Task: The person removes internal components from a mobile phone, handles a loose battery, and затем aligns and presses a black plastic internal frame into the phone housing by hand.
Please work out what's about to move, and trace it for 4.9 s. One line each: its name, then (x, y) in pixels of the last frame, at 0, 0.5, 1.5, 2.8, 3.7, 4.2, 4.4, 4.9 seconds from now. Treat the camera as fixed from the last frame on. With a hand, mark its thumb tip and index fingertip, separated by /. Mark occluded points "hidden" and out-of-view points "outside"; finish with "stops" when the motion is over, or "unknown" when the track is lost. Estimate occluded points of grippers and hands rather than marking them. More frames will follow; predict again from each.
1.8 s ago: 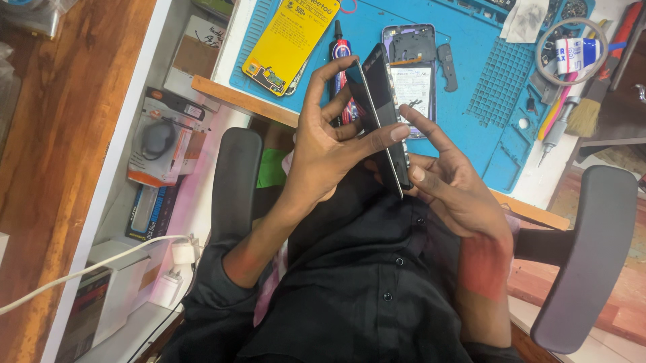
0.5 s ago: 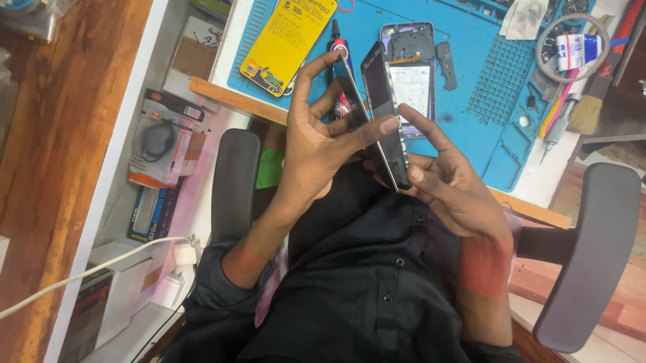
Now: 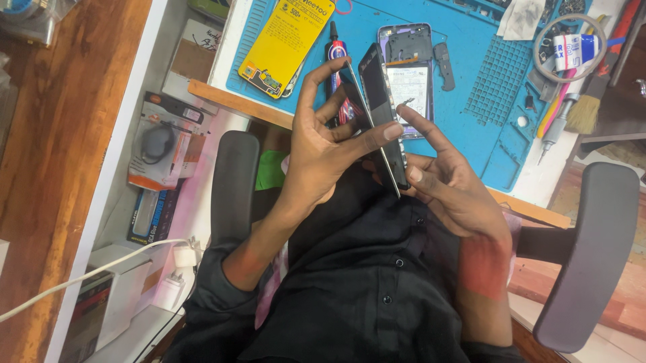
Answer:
phone inner frame with circuit board: (385, 115) (383, 116) (384, 114) (381, 119) (370, 125) (371, 121) (385, 113) (390, 113)
black phone display panel: (367, 123) (369, 122) (369, 123) (369, 124) (345, 129) (359, 125) (362, 121) (367, 123)
left hand: (391, 137)/(347, 58) (395, 138)/(350, 59) (393, 137)/(349, 59) (393, 138)/(350, 59) (365, 147)/(340, 50) (367, 132)/(342, 52) (373, 124)/(342, 49) (387, 135)/(342, 50)
right hand: (409, 169)/(402, 111) (403, 173)/(404, 111) (404, 170)/(404, 109) (400, 179)/(406, 110) (374, 206)/(445, 105) (396, 182)/(428, 112) (413, 167)/(412, 118) (417, 170)/(407, 121)

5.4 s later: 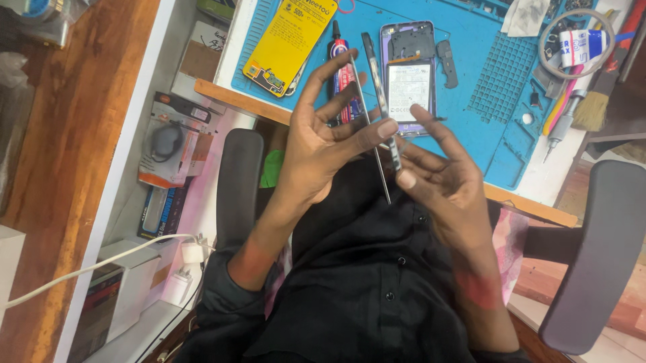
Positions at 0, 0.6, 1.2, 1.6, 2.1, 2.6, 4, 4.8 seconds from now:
phone inner frame with circuit board: (383, 105) (383, 109) (364, 105) (367, 109) stops
black phone display panel: (369, 125) (366, 134) (343, 143) (345, 143) (343, 149) (343, 148) (348, 150) (349, 148)
left hand: (386, 138)/(349, 53) (374, 130)/(342, 56) (326, 94)/(341, 54) (332, 102)/(338, 48) (333, 108)/(341, 55) (331, 108)/(335, 50) (345, 117)/(342, 54) (346, 114)/(338, 54)
right hand: (403, 173)/(417, 111) (406, 171)/(437, 99) (406, 177)/(411, 163) (395, 171)/(388, 161) (389, 184)/(387, 166) (396, 173)/(386, 161) (401, 173)/(392, 157) (399, 174)/(390, 152)

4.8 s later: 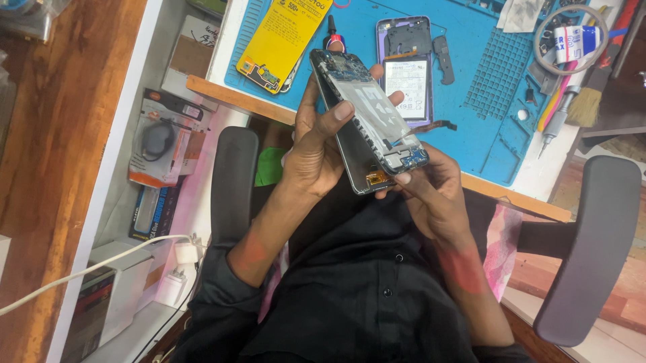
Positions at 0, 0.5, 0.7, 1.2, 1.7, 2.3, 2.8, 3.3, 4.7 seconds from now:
phone inner frame with circuit board: (370, 111) (373, 117) (383, 123) (409, 121) (428, 112) (437, 107) (435, 108) (440, 107) (401, 109)
black phone display panel: (351, 146) (357, 140) (366, 138) (384, 125) (395, 121) (400, 113) (400, 109) (410, 110) (392, 103)
left hand: (349, 112)/(339, 51) (366, 123)/(344, 54) (387, 146)/(352, 56) (414, 140)/(367, 43) (430, 131)/(383, 44) (436, 121)/(388, 35) (445, 127)/(387, 32) (454, 135)/(395, 36) (419, 112)/(367, 42)
right hand: (401, 172)/(392, 150) (462, 144)/(425, 122) (422, 173)/(406, 127) (422, 176)/(398, 148) (428, 173)/(408, 132) (433, 166)/(404, 131) (435, 166)/(406, 137) (434, 164)/(406, 136) (415, 161)/(400, 137)

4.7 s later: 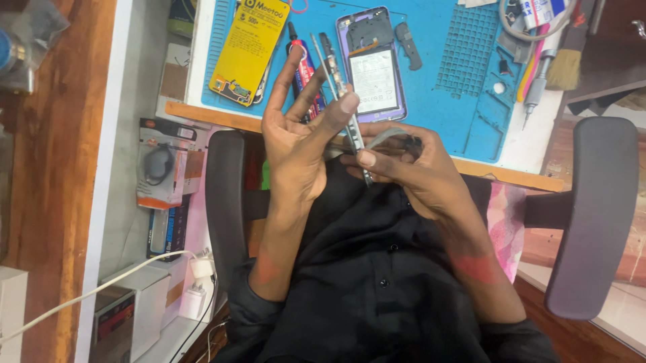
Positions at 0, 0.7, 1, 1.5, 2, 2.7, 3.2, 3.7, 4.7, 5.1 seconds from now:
phone inner frame with circuit board: (344, 106) (342, 109) (341, 111) (345, 114) (356, 119) (306, 111) (305, 108) (299, 108) (321, 210) (336, 208)
black phone display panel: (334, 101) (333, 107) (335, 111) (341, 114) (348, 113) hidden hidden hidden (322, 181) (336, 179)
left hand: (352, 107)/(303, 47) (345, 107)/(310, 61) (342, 108)/(318, 66) (350, 123)/(322, 68) (363, 142)/(329, 73) (289, 97)/(296, 61) (290, 103)/(300, 64) (283, 105)/(287, 62) (261, 188)/(267, 160) (277, 183)/(284, 163)
right hand: (365, 154)/(355, 132) (362, 159)/(354, 136) (364, 162)/(356, 136) (365, 168)/(359, 133) (369, 176)/(363, 140) (365, 168)/(373, 113) (370, 158)/(376, 126) (370, 157)/(364, 128) (423, 170)/(425, 176) (428, 177)/(433, 186)

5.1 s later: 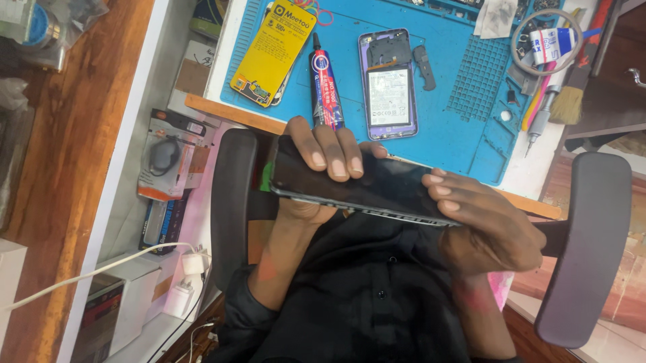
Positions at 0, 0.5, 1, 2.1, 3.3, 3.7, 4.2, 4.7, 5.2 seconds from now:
phone inner frame with circuit board: (361, 211) (396, 191) (385, 166) (341, 117) (334, 123) (324, 127) (315, 130) stops
black phone display panel: (363, 184) (392, 175) (385, 159) hidden hidden hidden hidden hidden hidden
left hand: (310, 181)/(316, 163) (368, 197)/(367, 171) (366, 162)/(360, 146) (293, 107)/(368, 95) (289, 111)/(357, 102) (274, 126)/(339, 99) (263, 133)/(343, 115) (266, 135)/(334, 111) (269, 131)/(332, 105)
right hand: (450, 190)/(453, 199) (447, 160)/(443, 161) (428, 170)/(433, 152) (383, 166)/(370, 158) (374, 161)/(360, 151) (365, 171)/(366, 145) (357, 178)/(361, 149) (364, 172)/(359, 151) (370, 169)/(356, 152)

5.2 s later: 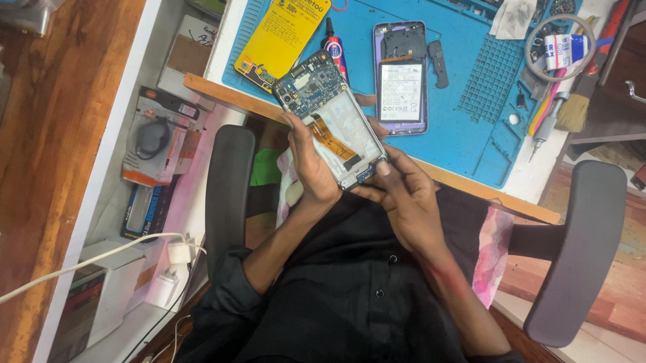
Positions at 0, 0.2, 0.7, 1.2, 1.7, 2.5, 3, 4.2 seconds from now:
phone inner frame with circuit board: (330, 120) (335, 120) (347, 122) (374, 143) (386, 151) (391, 163) (387, 163) (378, 164)
left hand: (283, 118)/(350, 93) (287, 114)/(357, 101) (287, 107)/(369, 97) (323, 108)/(396, 115) (338, 114)/(402, 102) (357, 140)/(407, 99) (357, 144)/(401, 95) (354, 137)/(386, 93)
right hand: (383, 165)/(368, 145) (384, 163)/(370, 147) (379, 176)/(388, 145) (358, 188)/(423, 107) (374, 169)/(406, 122) (392, 158)/(408, 147) (393, 152)/(403, 140) (386, 163)/(388, 143)

